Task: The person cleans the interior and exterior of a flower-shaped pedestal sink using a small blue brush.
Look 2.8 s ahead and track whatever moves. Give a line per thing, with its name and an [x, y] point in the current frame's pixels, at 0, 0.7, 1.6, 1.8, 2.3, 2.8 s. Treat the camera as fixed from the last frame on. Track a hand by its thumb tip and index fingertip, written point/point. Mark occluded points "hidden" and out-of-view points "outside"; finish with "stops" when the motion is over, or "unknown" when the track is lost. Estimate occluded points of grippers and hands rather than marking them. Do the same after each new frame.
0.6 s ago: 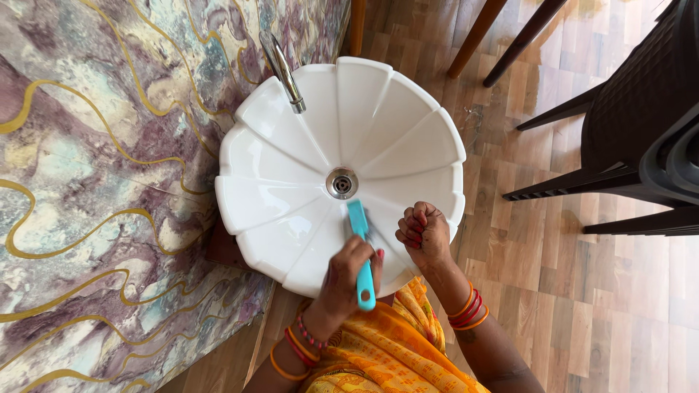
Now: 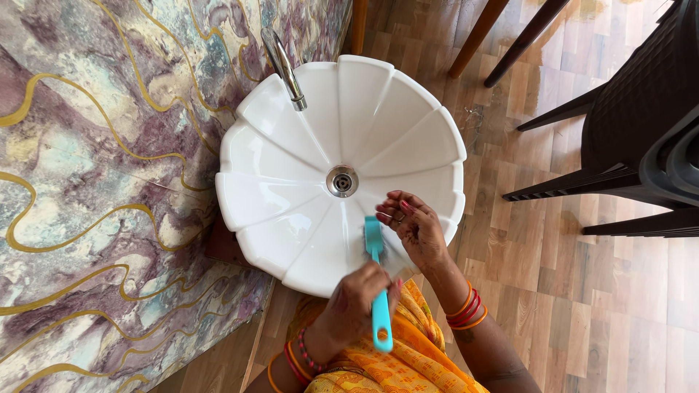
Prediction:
small blue scrub brush: [378, 282] [370, 276] [359, 266] [337, 251] [356, 274] [386, 269]
left hand: [395, 283]/[385, 286] [387, 274]/[380, 272] [383, 275]/[369, 268] [369, 273]/[344, 252] [378, 280]/[365, 284] [344, 274]/[335, 247]
right hand: [409, 206]/[405, 210] [396, 226]/[392, 217] [406, 229]/[417, 230] [402, 226]/[412, 229] [393, 259]/[381, 228] [393, 282]/[397, 299]

